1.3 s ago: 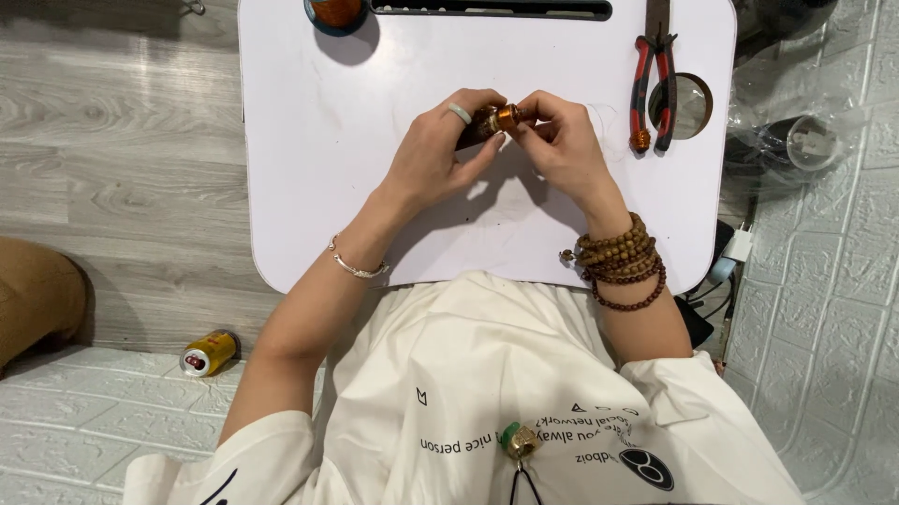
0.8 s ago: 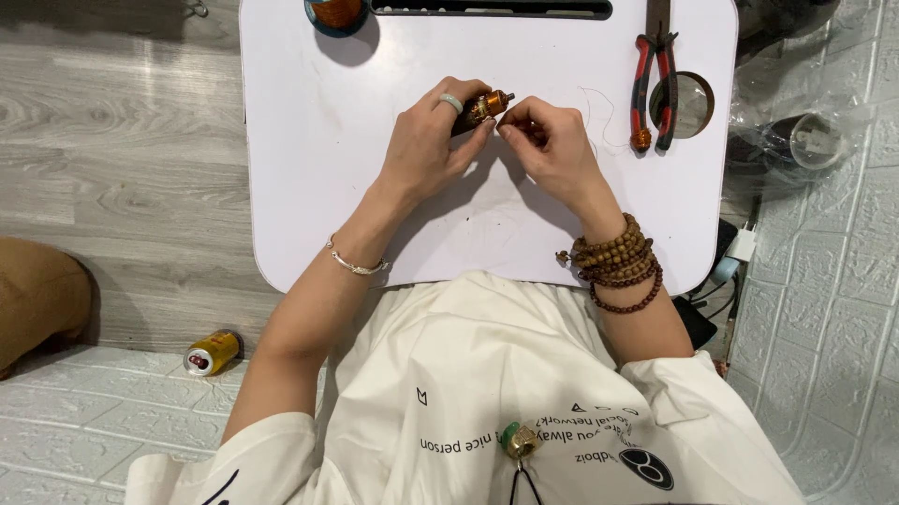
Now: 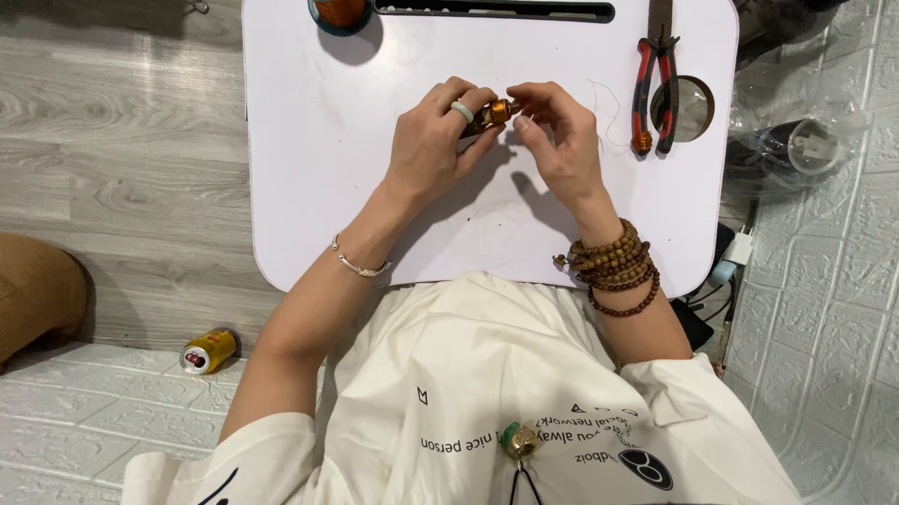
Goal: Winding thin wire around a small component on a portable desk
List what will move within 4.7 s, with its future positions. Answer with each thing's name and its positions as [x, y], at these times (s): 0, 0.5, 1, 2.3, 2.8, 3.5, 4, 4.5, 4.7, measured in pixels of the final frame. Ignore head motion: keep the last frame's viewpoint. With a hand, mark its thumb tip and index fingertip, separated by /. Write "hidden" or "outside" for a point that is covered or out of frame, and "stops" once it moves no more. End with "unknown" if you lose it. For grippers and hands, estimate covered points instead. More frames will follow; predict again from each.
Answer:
small motor armature with copper commutator: [482, 118] [493, 122] [504, 123] [479, 119] [469, 105] [467, 95] [470, 99] [476, 104] [475, 105]
left hand: [495, 126]/[492, 96] [498, 125]/[500, 102] [500, 127]/[503, 108] [497, 125]/[489, 95] [493, 113]/[482, 83] [476, 97]/[483, 78] [478, 98]/[487, 84] [465, 93]/[486, 83] [465, 94]/[487, 85]
right hand: [513, 121]/[508, 94] [508, 127]/[506, 109] [513, 127]/[512, 115] [518, 119]/[506, 107] [509, 123]/[502, 115] stops

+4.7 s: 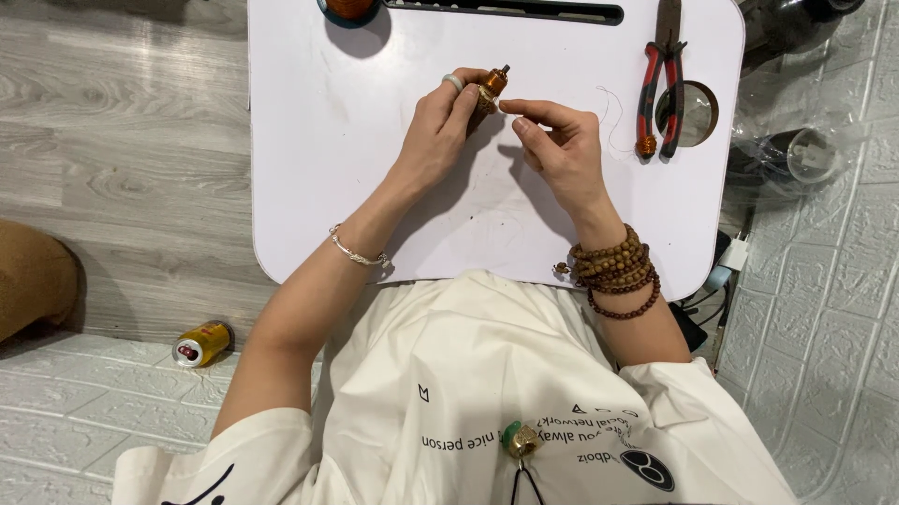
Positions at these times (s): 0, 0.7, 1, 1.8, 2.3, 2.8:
left hand: [473, 90]/[494, 81] [484, 93]/[494, 75] [483, 98]/[497, 79] [476, 94]/[488, 74] [479, 96]/[495, 80] [495, 117]/[498, 69]
right hand: [515, 126]/[506, 107] [504, 137]/[498, 96] [501, 138]/[492, 99] [492, 154]/[481, 118] [516, 141]/[505, 106] [511, 147]/[500, 108]

